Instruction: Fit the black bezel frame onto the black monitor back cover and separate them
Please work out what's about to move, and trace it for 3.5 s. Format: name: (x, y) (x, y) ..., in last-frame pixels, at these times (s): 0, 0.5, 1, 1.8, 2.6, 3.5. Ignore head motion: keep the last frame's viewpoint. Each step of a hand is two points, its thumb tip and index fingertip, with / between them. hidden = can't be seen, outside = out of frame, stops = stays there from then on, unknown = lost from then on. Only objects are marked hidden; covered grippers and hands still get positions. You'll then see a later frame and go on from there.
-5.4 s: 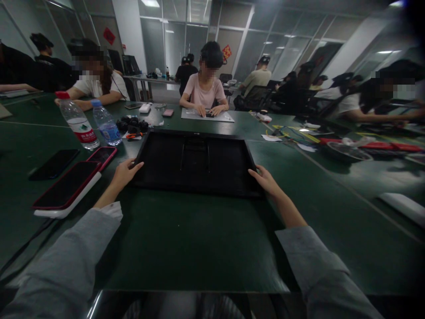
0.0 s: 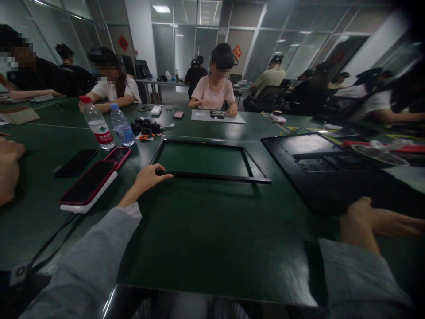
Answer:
black bezel frame: (208, 159) (208, 142) (216, 140) (216, 153) (214, 157) (218, 164)
black monitor back cover: hidden hidden (238, 154) (215, 157) (215, 158) (218, 164)
left hand: (183, 176)/(176, 174) (180, 168)/(174, 168) (180, 168)/(173, 166) (187, 175)/(184, 170) (176, 164)/(172, 156) (174, 164)/(173, 168)

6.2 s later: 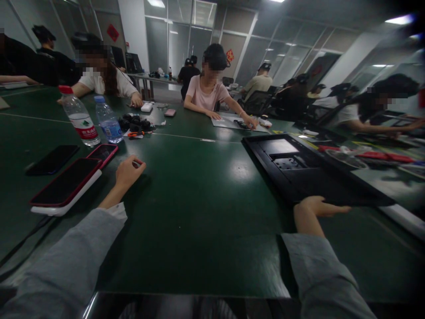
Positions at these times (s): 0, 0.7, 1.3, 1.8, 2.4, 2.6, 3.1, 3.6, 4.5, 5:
black bezel frame: hidden hidden (247, 139) (203, 155) (191, 158) (190, 160) (190, 162) (192, 162) (193, 159) (199, 153)
left hand: (156, 165)/(153, 166) (156, 165)/(153, 166) (157, 159)/(150, 156) (154, 160)/(155, 161) (151, 164)/(149, 166) (152, 166)/(149, 166) (151, 167)/(149, 167) (157, 166)/(153, 159) (173, 177)/(165, 174) (172, 173)/(166, 171)

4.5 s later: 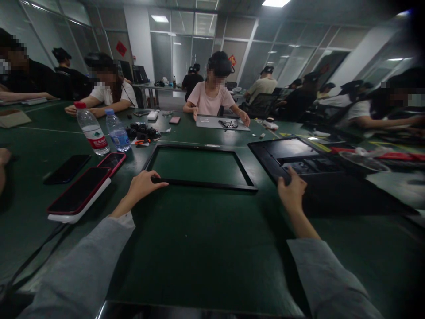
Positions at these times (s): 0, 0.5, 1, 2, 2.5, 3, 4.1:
black bezel frame: (198, 166) (204, 160) (206, 147) (207, 157) (207, 162) stops
black monitor back cover: (312, 174) (312, 174) (306, 168) (207, 163) stops
left hand: (179, 184)/(171, 181) (178, 180)/(172, 178) (176, 176)/(171, 175) (179, 180)/(173, 175) (182, 184)/(176, 179) (177, 177)/(173, 167) (165, 168)/(162, 165)

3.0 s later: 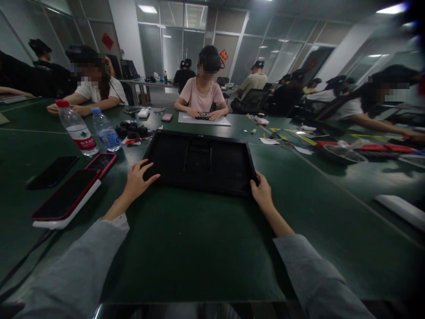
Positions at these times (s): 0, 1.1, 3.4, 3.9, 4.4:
black bezel frame: (199, 161) (196, 161) (319, 172) (281, 150) (211, 152)
black monitor back cover: (199, 161) (196, 161) (316, 173) stops
left hand: (169, 176)/(165, 167) (156, 167)/(154, 165) (154, 173)/(152, 174) (153, 173)/(150, 174) (158, 166)/(149, 158)
right hand: (263, 181)/(265, 172) (259, 176)/(262, 168) (354, 197)/(398, 202) (300, 171)/(324, 157) (285, 168)/(304, 155)

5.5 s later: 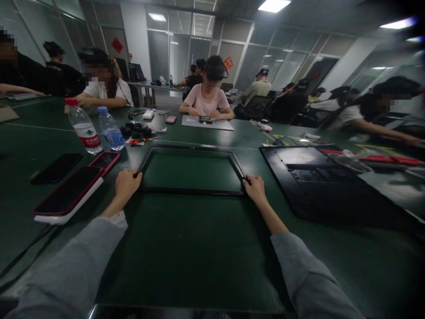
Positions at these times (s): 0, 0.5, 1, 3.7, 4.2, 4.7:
black bezel frame: (191, 168) (192, 171) (193, 170) (195, 140) (203, 143) (202, 146)
black monitor back cover: (320, 180) (320, 180) (320, 180) (261, 164) (204, 161) (197, 162)
left hand: (153, 174)/(150, 174) (153, 175)/(152, 174) (162, 175)/(159, 167) (166, 169)/(158, 169) (169, 174)/(160, 170) (169, 175)/(161, 172)
right hand: (257, 181)/(256, 177) (256, 182)/(256, 178) (257, 185)/(256, 175) (284, 190)/(314, 187) (261, 177)/(268, 166) (256, 177)/(256, 167)

